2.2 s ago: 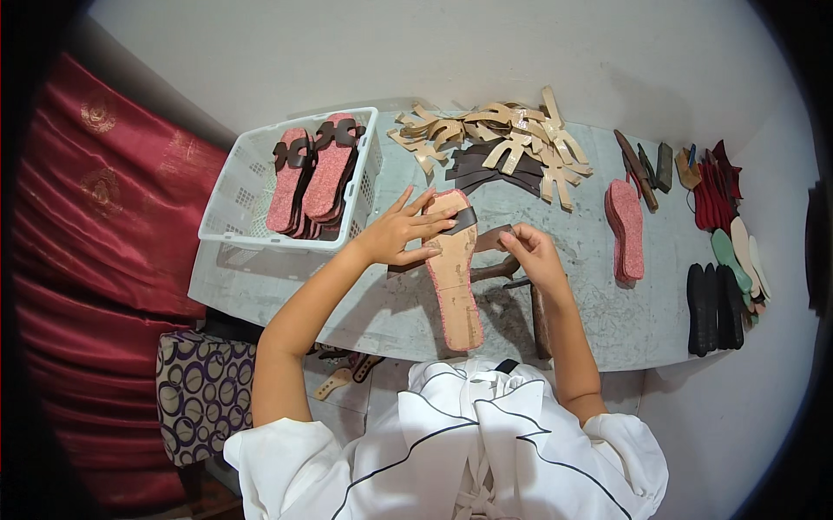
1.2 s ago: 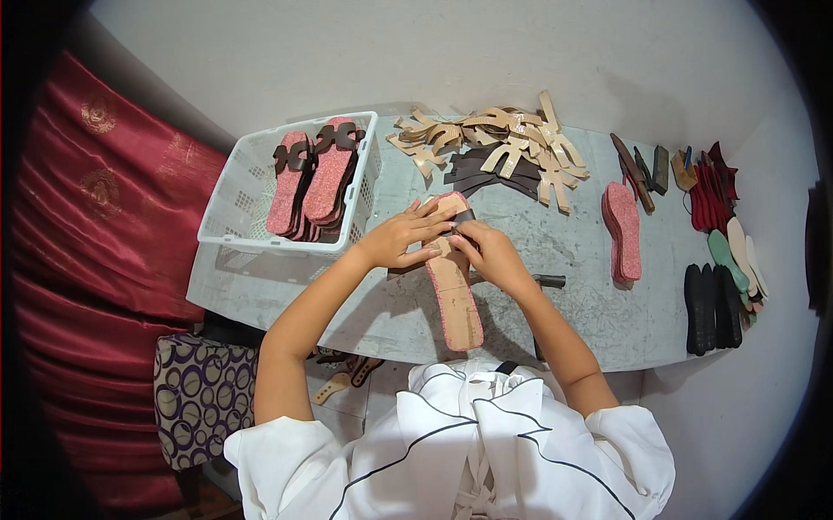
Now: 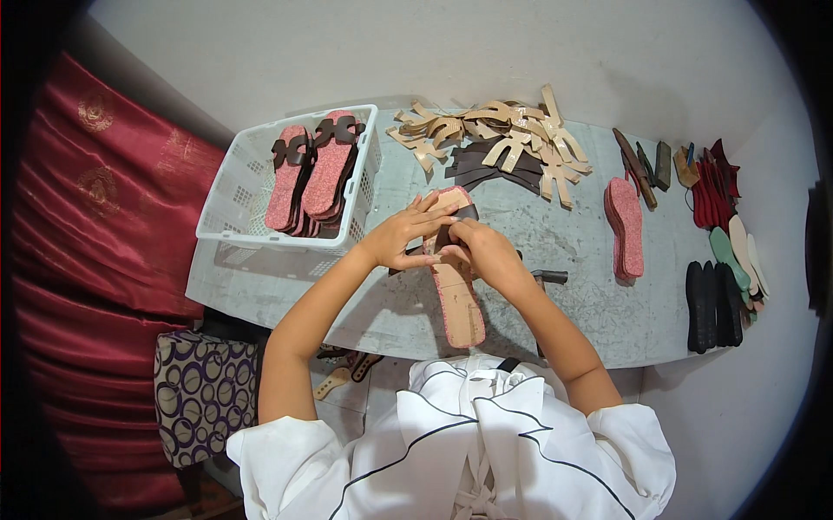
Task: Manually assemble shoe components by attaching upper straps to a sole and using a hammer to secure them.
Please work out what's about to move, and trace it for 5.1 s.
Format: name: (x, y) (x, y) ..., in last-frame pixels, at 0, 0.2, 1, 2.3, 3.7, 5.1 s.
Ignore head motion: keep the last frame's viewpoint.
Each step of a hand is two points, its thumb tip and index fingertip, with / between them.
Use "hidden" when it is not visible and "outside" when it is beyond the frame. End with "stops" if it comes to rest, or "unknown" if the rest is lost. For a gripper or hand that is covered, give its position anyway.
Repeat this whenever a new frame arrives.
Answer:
left hand: (435, 264)/(454, 220) (437, 264)/(455, 220) (440, 261)/(456, 221) (442, 255)/(455, 222) (441, 250)/(455, 217) (436, 229)/(450, 205)
right hand: (447, 250)/(457, 239) (454, 252)/(459, 237) (456, 255)/(460, 236) (456, 253)/(461, 236) (477, 247)/(472, 213) (488, 249)/(464, 217)

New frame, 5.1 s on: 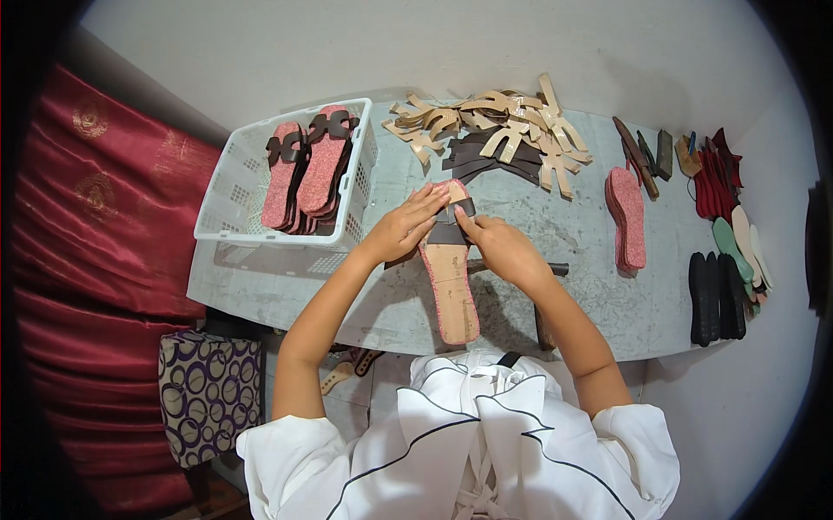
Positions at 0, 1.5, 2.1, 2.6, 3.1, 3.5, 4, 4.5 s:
left hand: (432, 224)/(446, 198) (443, 237)/(436, 183) unknown
right hand: (485, 243)/(460, 210) (469, 237)/(459, 210) (474, 243)/(461, 210) (473, 245)/(459, 211) (473, 244)/(456, 211) (472, 243)/(453, 212) (478, 243)/(452, 212) (479, 244)/(451, 211)

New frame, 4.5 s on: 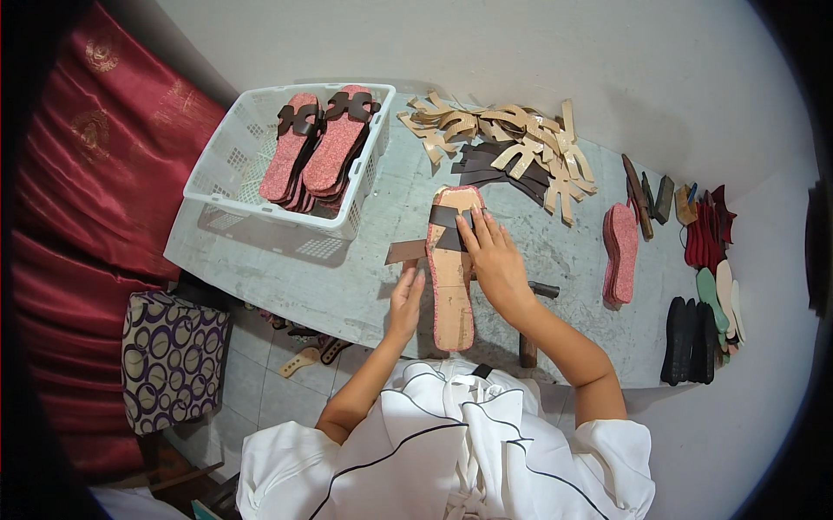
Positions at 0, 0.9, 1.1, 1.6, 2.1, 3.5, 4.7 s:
left hand: (418, 276)/(413, 259) (432, 262)/(429, 246) (435, 264)/(431, 245) (445, 269)/(434, 241) (451, 272)/(443, 253) (443, 260)/(433, 255) (437, 239)/(436, 234)
right hand: (483, 254)/(463, 217) (479, 253)/(464, 217) (478, 253)/(465, 217) (481, 251)/(464, 218) (476, 247)/(465, 218) (450, 252)/(465, 219) (458, 241)/(465, 219)

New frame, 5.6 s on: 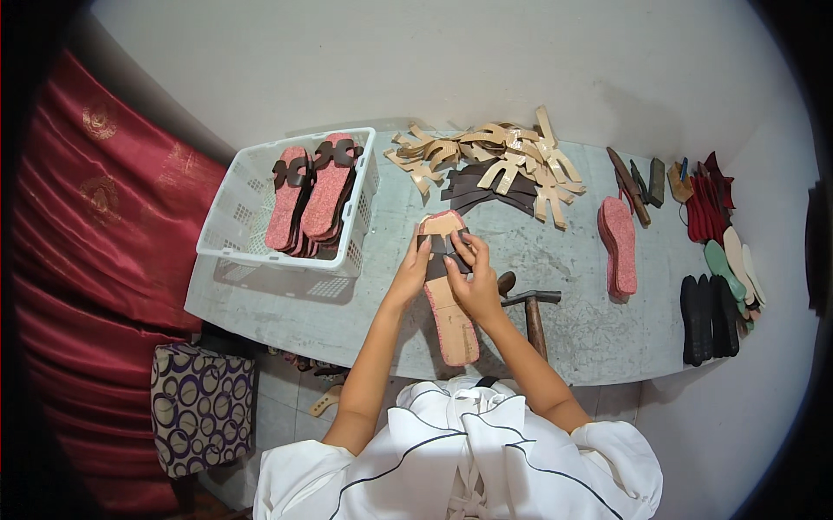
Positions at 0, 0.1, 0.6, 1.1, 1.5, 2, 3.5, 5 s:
pink-edged tan insole with dark brown straps: (448, 286) (449, 286) (464, 283) (540, 280) (609, 306) (636, 332) (615, 332) (629, 328)
left hand: (435, 241)/(435, 231) (427, 240)/(424, 224) (441, 244)/(440, 220) (546, 258)/(557, 241) (620, 290)/(632, 273) (650, 321)/(660, 307) (632, 325)/(643, 314) (642, 305)/(646, 289)
right hand: (452, 261)/(467, 237) (450, 264)/(465, 239) (467, 274)/(485, 250) (553, 267)/(572, 251) (628, 294)/(645, 281) (654, 325)/(673, 313) (651, 317)/(647, 314) (697, 337)/(707, 340)

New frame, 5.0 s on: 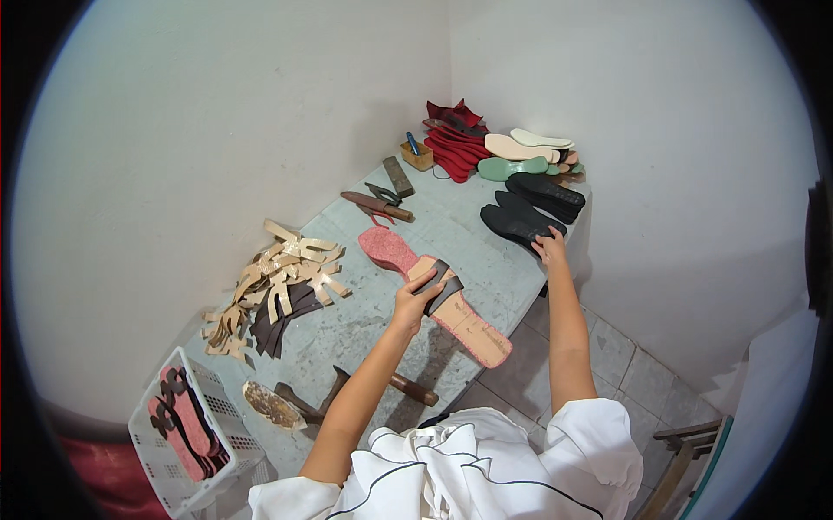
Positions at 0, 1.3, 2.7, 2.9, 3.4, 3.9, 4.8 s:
pink-edged tan insole with dark brown straps: (454, 309) (332, 394) (302, 431) (298, 426) (271, 420) (256, 419) (296, 430)
black rubber outsole: (519, 231) (310, 367) (302, 409) (315, 407) (309, 417) (302, 421) (299, 414)
left hand: (443, 287)/(438, 271) (290, 366)/(282, 359) (293, 410)/(280, 401) (299, 407)/(286, 397) (285, 415)/(274, 402) (267, 416)/(234, 401) (263, 397)/(240, 382)
right hand: (535, 236)/(549, 226) (380, 400)/(354, 371) (342, 434)/(309, 408) (309, 409)/(284, 382) (304, 413)/(281, 384) (301, 417)/(277, 386) (287, 406)/(273, 376)

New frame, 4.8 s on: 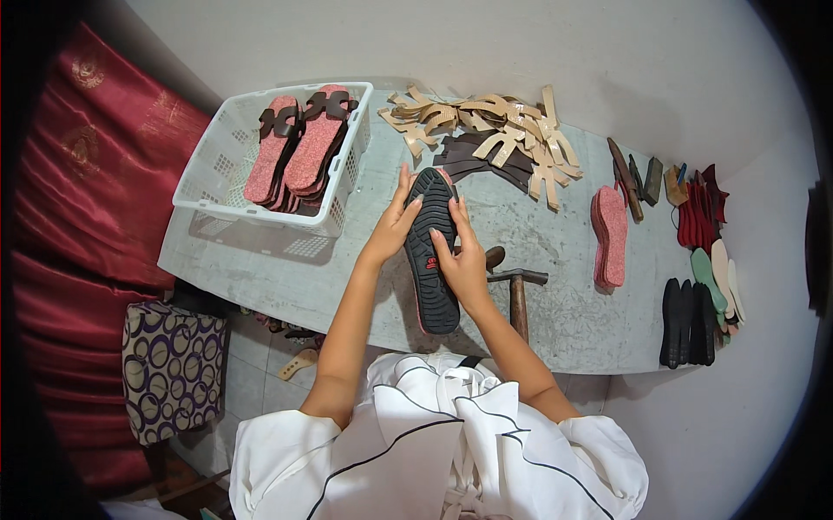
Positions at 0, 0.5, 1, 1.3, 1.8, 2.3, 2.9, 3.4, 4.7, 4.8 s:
pink-edged tan insole with dark brown straps: (414, 260) (408, 225) (409, 227) (408, 234) (411, 249) stops
hammer with wooden handle: (518, 304) (518, 304) (518, 301) (528, 290) (490, 264) (465, 234) (481, 238) (452, 234) (454, 221) (452, 216)
left hand: (421, 204)/(411, 169) (424, 235)/(397, 210) (422, 237)/(414, 210) (423, 234)/(415, 206) (425, 233)/(417, 207) (425, 232)/(419, 207) (427, 234)/(423, 213) (426, 232)/(409, 207) (420, 221)/(415, 216) (420, 221)/(415, 214)
right hand: (437, 236)/(456, 201) (449, 240)/(463, 207) (508, 318)/(530, 306) (515, 309)/(532, 298) (479, 286)/(485, 249) (469, 263)/(476, 242) (475, 270)/(490, 224) (462, 270)/(472, 222) (461, 259)/(474, 224) (457, 258)/(469, 220)

